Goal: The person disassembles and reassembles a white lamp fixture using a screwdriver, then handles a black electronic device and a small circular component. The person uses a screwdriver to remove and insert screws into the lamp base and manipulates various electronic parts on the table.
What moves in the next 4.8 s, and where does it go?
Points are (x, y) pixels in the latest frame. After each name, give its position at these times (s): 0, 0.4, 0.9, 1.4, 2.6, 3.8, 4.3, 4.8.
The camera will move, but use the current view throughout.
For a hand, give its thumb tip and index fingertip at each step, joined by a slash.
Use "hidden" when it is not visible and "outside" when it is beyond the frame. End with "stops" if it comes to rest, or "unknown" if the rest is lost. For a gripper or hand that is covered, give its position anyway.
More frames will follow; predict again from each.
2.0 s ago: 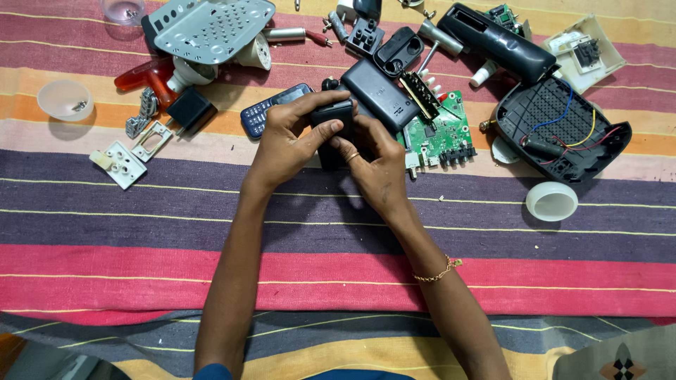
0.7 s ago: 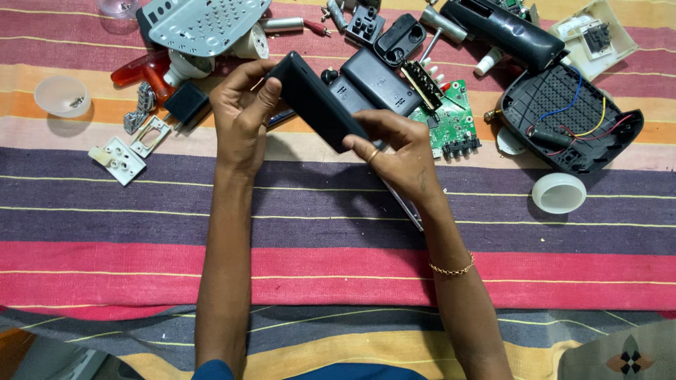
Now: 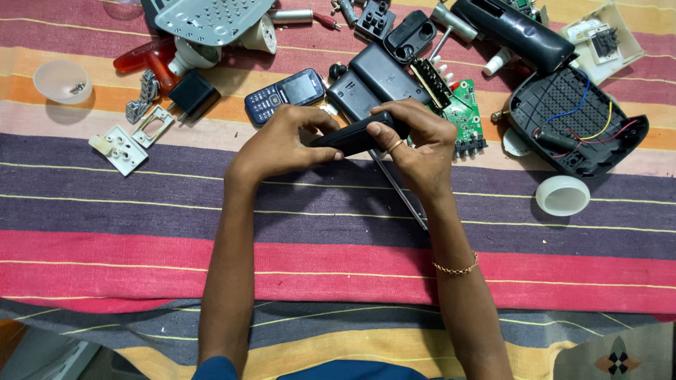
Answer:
black rectangular power bank: (354, 135) (361, 134) (365, 132) (322, 134) (440, 67) (464, 83) (474, 87) (474, 87)
hollow white bulb housing: (194, 56) (194, 56) (194, 56) (194, 56) (194, 56) (199, 49) (186, 64) (324, 116)
white LED bulb body with grey cap: hidden hidden hidden hidden hidden hidden (188, 60) (358, 120)
left hand: (343, 160)/(342, 136) (353, 149)/(356, 124) (346, 150)/(352, 114) (306, 148)/(313, 115) (176, 53)/(173, 56) (226, 71)/(166, 33) (208, 76)/(158, 39) (342, 145)/(345, 82)
right hand: (372, 127)/(375, 111) (363, 132)/(371, 114) (356, 142)/(364, 121) (339, 146)/(341, 126) (448, 83)/(452, 71) (456, 96)/(465, 87) (418, 107)/(419, 100) (354, 145)/(360, 105)

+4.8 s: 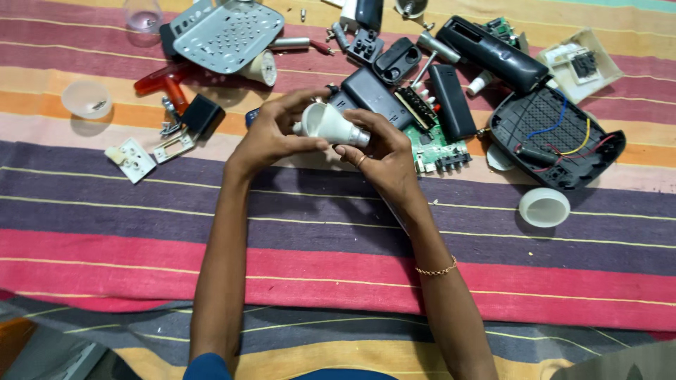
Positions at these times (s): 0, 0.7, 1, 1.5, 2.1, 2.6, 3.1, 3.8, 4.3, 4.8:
hollow white bulb housing: (309, 123) (313, 130) (311, 133) (310, 141) (314, 134) (313, 127) (325, 129) (319, 130) (280, 102) (327, 126)
white LED bulb body with grey cap: (340, 127) (346, 130) (344, 132) (338, 129) (344, 133) (345, 124) (389, 116) (370, 136) (330, 174) (329, 182)
left hand: (327, 149)/(330, 93) (324, 157)/(328, 109) (323, 156)/(327, 114) (323, 147)/(328, 133) (326, 158)/(327, 115) (325, 146)/(323, 104) (308, 157)/(326, 111) (307, 153)/(320, 108) (257, 96)/(281, 100) (314, 109)/(325, 132)
right hand: (336, 149)/(342, 113) (352, 147)/(353, 118) (350, 147)/(349, 119) (353, 144)/(342, 118) (347, 152)/(346, 124) (350, 143)/(355, 116) (405, 121)/(382, 108) (354, 152)/(362, 123) (322, 188)/(331, 162) (332, 155)/(346, 113)

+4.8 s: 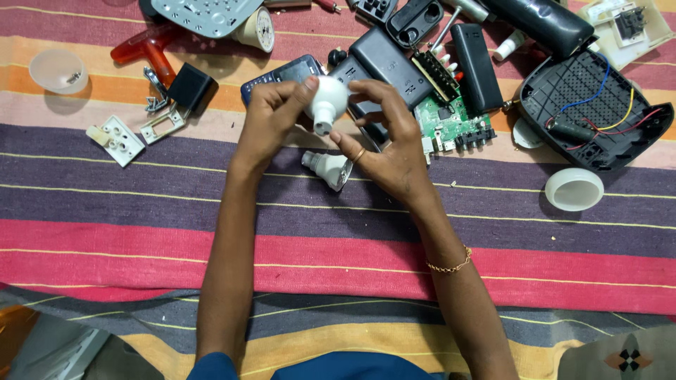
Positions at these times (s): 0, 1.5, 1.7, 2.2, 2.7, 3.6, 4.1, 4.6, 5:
hollow white bulb housing: (327, 102) (288, 102) (310, 127) (312, 129) (321, 129) (326, 126) (327, 125) (327, 124) (324, 113)
white LED bulb body with grey cap: (330, 169) (366, 102) (414, 79) (429, 104) stops
long thin metal screwdriver: (372, 140) (372, 140) (372, 140) (371, 162) (376, 197) (373, 198) (368, 196) (370, 200) (350, 191)
left hand: (312, 82)/(324, 108) (287, 115)/(287, 79) (303, 139)/(318, 109) (314, 141)/(323, 111) (327, 137)/(319, 116) (326, 131)/(317, 123) (343, 126)/(319, 120) (342, 126)/(321, 120) (345, 115)/(311, 119)
right hand: (334, 138)/(350, 89) (358, 114)/(375, 80) (399, 84)/(417, 60) (379, 179)/(391, 176) (401, 240)/(405, 219) (398, 245)/(399, 223) (398, 254)/(395, 222) (394, 263)/(388, 222) (363, 235)/(364, 207)

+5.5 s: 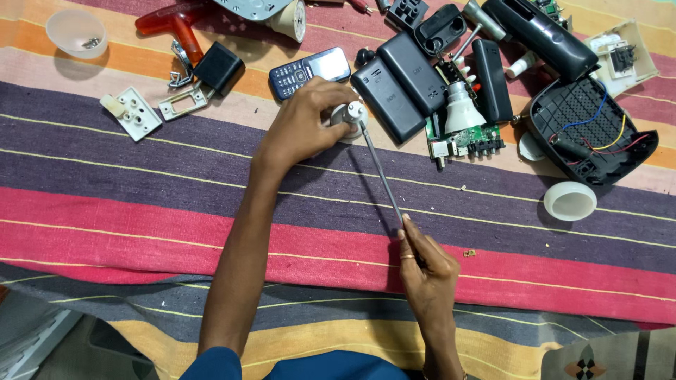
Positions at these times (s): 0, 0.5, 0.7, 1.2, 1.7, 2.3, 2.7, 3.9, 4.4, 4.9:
long thin metal screwdriver: (392, 198) (400, 195) (397, 190) (404, 184) (407, 183) (395, 188) (401, 186) (411, 191) (414, 187) (410, 180)
left hand: (351, 131)/(355, 104) (375, 118)/(350, 102) (375, 115)/(351, 100) (374, 111)/(350, 101) (374, 110)/(348, 105) (374, 109)/(347, 107) (372, 108)/(344, 103) (375, 109)/(349, 105) (361, 125)/(349, 104) (360, 125)/(359, 106)
right hand: (401, 238)/(404, 217) (408, 237)/(408, 213) (415, 239)/(410, 211) (425, 233)/(422, 205) (425, 228)/(424, 199) (406, 244)/(406, 205) (419, 240)/(415, 205) (428, 238)/(425, 203) (431, 232)/(428, 199) (435, 231)/(426, 192)

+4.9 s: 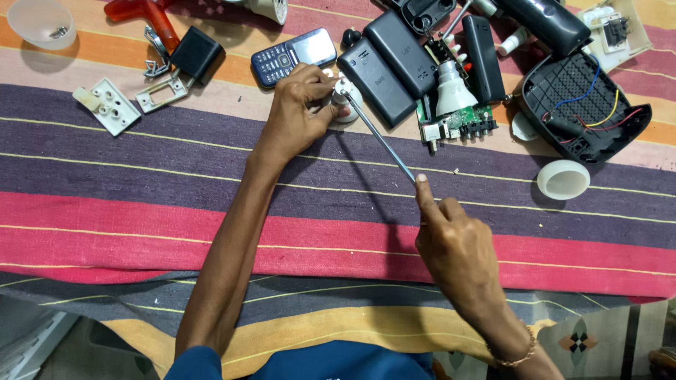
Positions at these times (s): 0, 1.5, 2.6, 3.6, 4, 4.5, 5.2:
hollow white bulb housing: (344, 101) (337, 89) (313, 124) (306, 129) (310, 129) (307, 128) (313, 104)
long thin metal screwdriver: (402, 167) (401, 156) (396, 178) (388, 183) (372, 186) (381, 193) (363, 133)
left hand: (349, 111)/(346, 90) (346, 88)/(336, 65) (311, 95)/(326, 106) (335, 84)/(325, 113) (329, 76)/(328, 107) (330, 80)/(327, 109) (330, 73)/(326, 93)
right hand: (429, 219)/(419, 179) (414, 194)/(406, 163) (422, 216)/(416, 191) (412, 223)/(407, 196) (383, 222)/(383, 200) (397, 226)/(398, 204) (336, 129)/(333, 101)

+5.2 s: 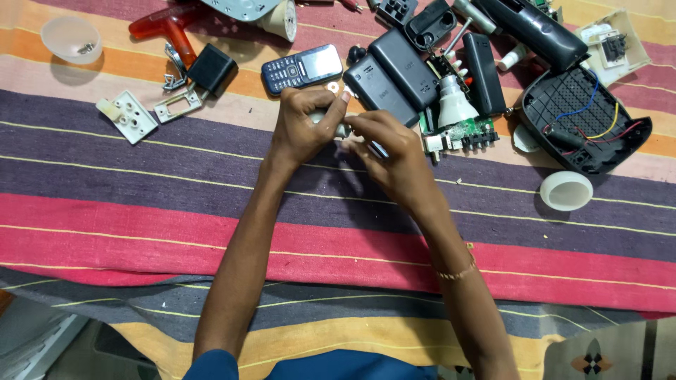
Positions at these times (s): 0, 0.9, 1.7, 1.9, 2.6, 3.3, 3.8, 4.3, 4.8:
hollow white bulb housing: (328, 125) (339, 97) (347, 96) (348, 97) (352, 100) (347, 98) (336, 96) (325, 97) (314, 103)
long thin metal screwdriver: (375, 151) (403, 172) (437, 158) (439, 152) (448, 156) (384, 166) (401, 179) (389, 187) (368, 194)
left hand: (345, 96)/(341, 115) (344, 108)/(345, 78) (342, 100)/(336, 77) (347, 105)/(341, 80) (355, 111)/(348, 86) (352, 105)/(348, 83) (347, 102)/(346, 76) (339, 106)/(345, 77) (325, 95)/(332, 87)
right hand: (350, 147)/(348, 122) (389, 154)/(382, 144) (412, 142)/(414, 133) (420, 138)/(423, 132) (418, 142)/(415, 136) (381, 170)/(381, 164) (388, 164)/(392, 161) (378, 171)/(378, 172) (361, 178)/(360, 179)

